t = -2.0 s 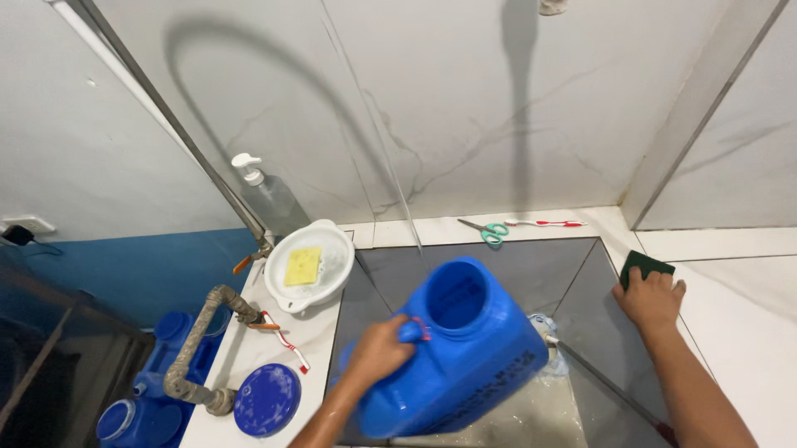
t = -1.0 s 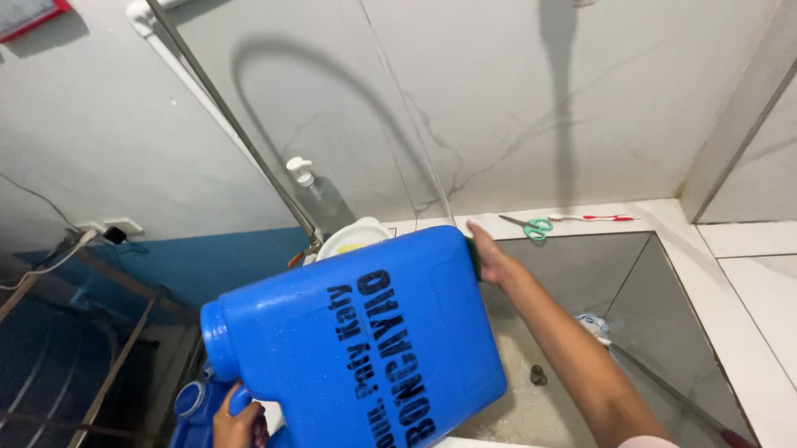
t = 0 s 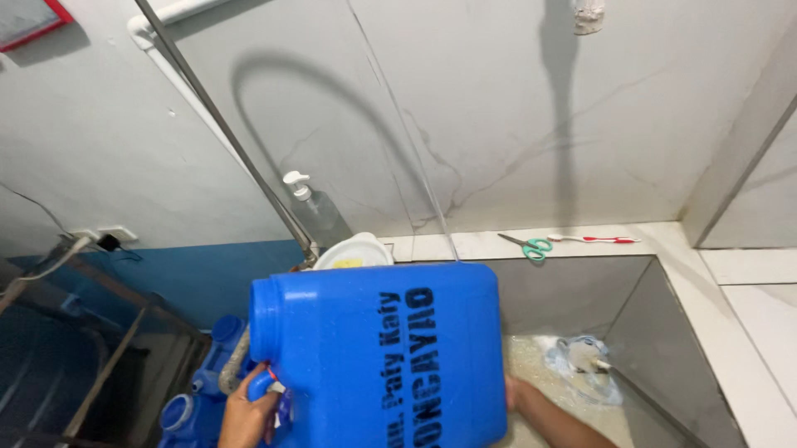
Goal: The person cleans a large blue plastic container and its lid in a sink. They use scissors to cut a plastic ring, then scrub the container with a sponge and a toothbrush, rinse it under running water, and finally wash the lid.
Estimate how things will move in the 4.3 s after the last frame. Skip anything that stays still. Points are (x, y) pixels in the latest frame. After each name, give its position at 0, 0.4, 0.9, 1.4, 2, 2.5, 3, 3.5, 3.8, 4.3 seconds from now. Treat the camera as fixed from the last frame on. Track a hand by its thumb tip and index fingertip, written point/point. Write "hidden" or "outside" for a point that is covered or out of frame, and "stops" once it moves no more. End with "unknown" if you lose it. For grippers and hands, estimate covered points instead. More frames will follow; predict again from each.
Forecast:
large blue plastic container: (380, 355) (403, 348) (505, 368) (484, 362) (493, 345) (459, 336) (379, 319) (472, 284) (574, 297) (641, 310)
dark green scouring pad: (512, 360) (530, 395) (675, 280) stops
orange valve lever: (312, 324) (312, 324) (312, 324) (312, 324) (312, 324) (312, 324) (312, 324) (312, 324) (312, 324) (302, 311)
left hand: (278, 391)/(269, 363) (313, 368)/(308, 336) (460, 354)/(456, 312) (450, 335)/(443, 313) (484, 321)/(467, 309) (412, 364)/(423, 368) (307, 398)/(338, 386) (279, 345)/(304, 320) (322, 268)/(312, 268) (296, 295)/(297, 297)
right hand: (477, 277)/(454, 297) (514, 358)/(493, 379) (598, 251)/(606, 241) (456, 254)/(454, 260) (478, 318)/(453, 284) (436, 278)/(432, 243) (400, 173)/(416, 165) (528, 219)/(531, 221) (537, 297)/(535, 296) (554, 341)/(553, 335)

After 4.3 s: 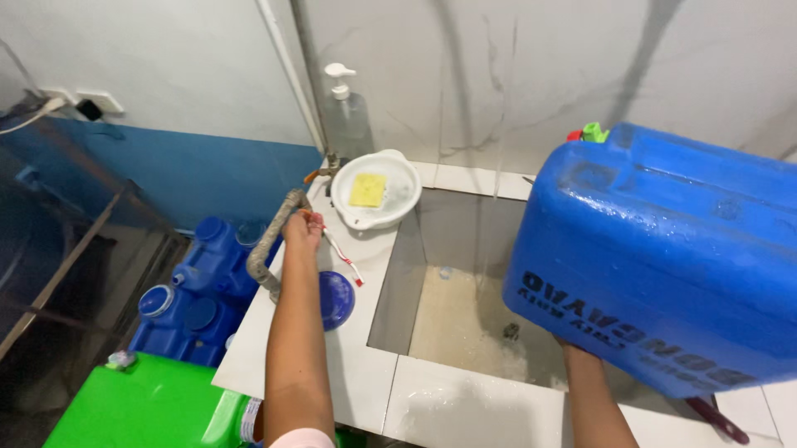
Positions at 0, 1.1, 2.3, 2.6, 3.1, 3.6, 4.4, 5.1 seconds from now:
large blue plastic container: (660, 261) (657, 240) (557, 289) (536, 293) (521, 273) (538, 293) (575, 341) (575, 341)
large round dark blue lid: (333, 300) (333, 300) (333, 300) (333, 300) (333, 300) (333, 300) (417, 235) (492, 226)
orange valve lever: (311, 220) (325, 234) stops
left hand: (305, 204)/(306, 206) (350, 240)/(338, 231) (464, 235)/(451, 208) (526, 270)/(526, 243) (504, 216)/(498, 206) (462, 252)/(473, 233) (423, 236)/(404, 202) (480, 194)/(485, 198)
right hand: (568, 281)/(566, 276) (563, 273)/(568, 260) (609, 263)/(625, 232) (534, 257)/(545, 236) (491, 186)/(487, 193) (508, 231)/(513, 241) (542, 218)/(538, 220) (490, 173)/(483, 183)

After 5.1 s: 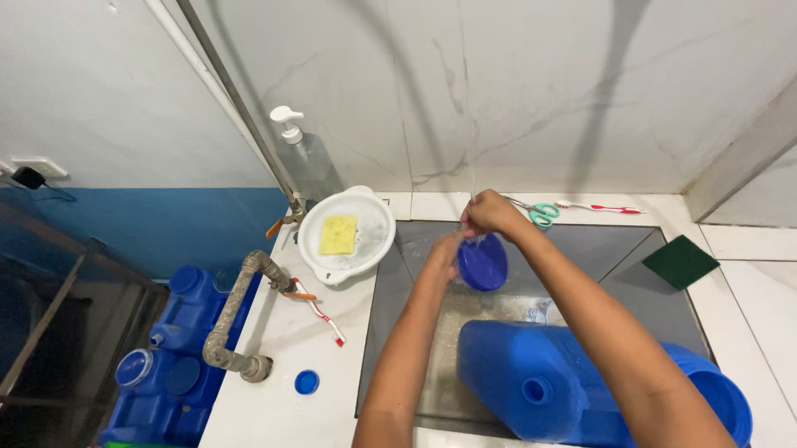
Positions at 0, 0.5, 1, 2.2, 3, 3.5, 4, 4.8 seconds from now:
large round dark blue lid: (482, 261) (458, 235) (455, 241) (467, 238) (521, 225) (558, 246) (476, 238) (489, 221)
small blue screw cap: (306, 382) (306, 382) (306, 382) hidden hidden (488, 226) (480, 347) hidden
left hand: (465, 226)/(472, 230) (469, 260)/(472, 248) (461, 261)/(464, 252) (332, 378)/(322, 364) (477, 217)/(481, 217) (487, 224)/(489, 215) (481, 328)/(489, 319) (544, 433)/(552, 399)
right hand: (472, 208)/(465, 220) (471, 203)/(464, 214) (468, 205)/(463, 214) (489, 276)/(467, 258) (531, 248)/(522, 233) (565, 243)/(560, 233) (485, 270)/(468, 260) (490, 268)/(469, 255)

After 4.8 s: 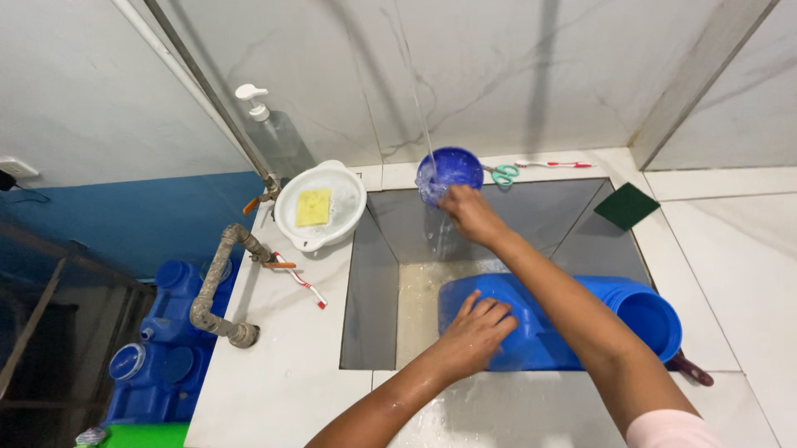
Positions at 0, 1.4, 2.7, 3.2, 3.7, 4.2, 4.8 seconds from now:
large blue plastic container: (554, 324) (554, 324) (554, 324) (554, 324) (554, 324) (554, 317) (543, 303)
large round dark blue lid: (450, 175) (444, 186) (441, 186) (424, 225) (488, 219) (638, 316) (614, 289)
small blue screw cap: hidden hidden hidden (491, 330) (491, 330) (495, 328) (466, 310)
left hand: (506, 347)/(511, 317) (507, 337)/(489, 323) (498, 339)/(486, 311) (427, 215)/(426, 216) (461, 198)/(475, 200) (582, 344)/(576, 324) (546, 312)/(538, 294)
right hand: (455, 220)/(435, 209) (452, 221)/(435, 213) (452, 227)/(436, 217) (433, 178)/(429, 187) (460, 215)/(455, 176) (619, 337)/(620, 279) (618, 265)/(622, 247)

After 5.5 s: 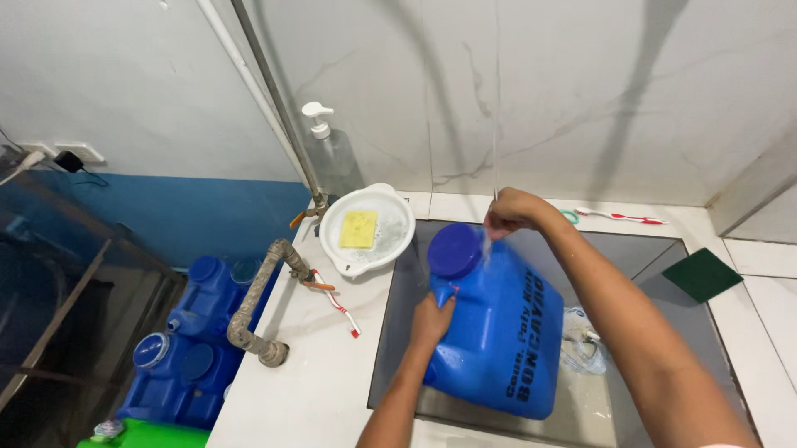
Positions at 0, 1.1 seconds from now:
large blue plastic container: (496, 324) (514, 334)
large round dark blue lid: (455, 250) (574, 300)
small blue screw cap: (430, 373) (416, 322)
left hand: (454, 296)/(443, 298) (498, 322)/(487, 305)
right hand: (492, 218)/(488, 227) (508, 321)/(502, 282)

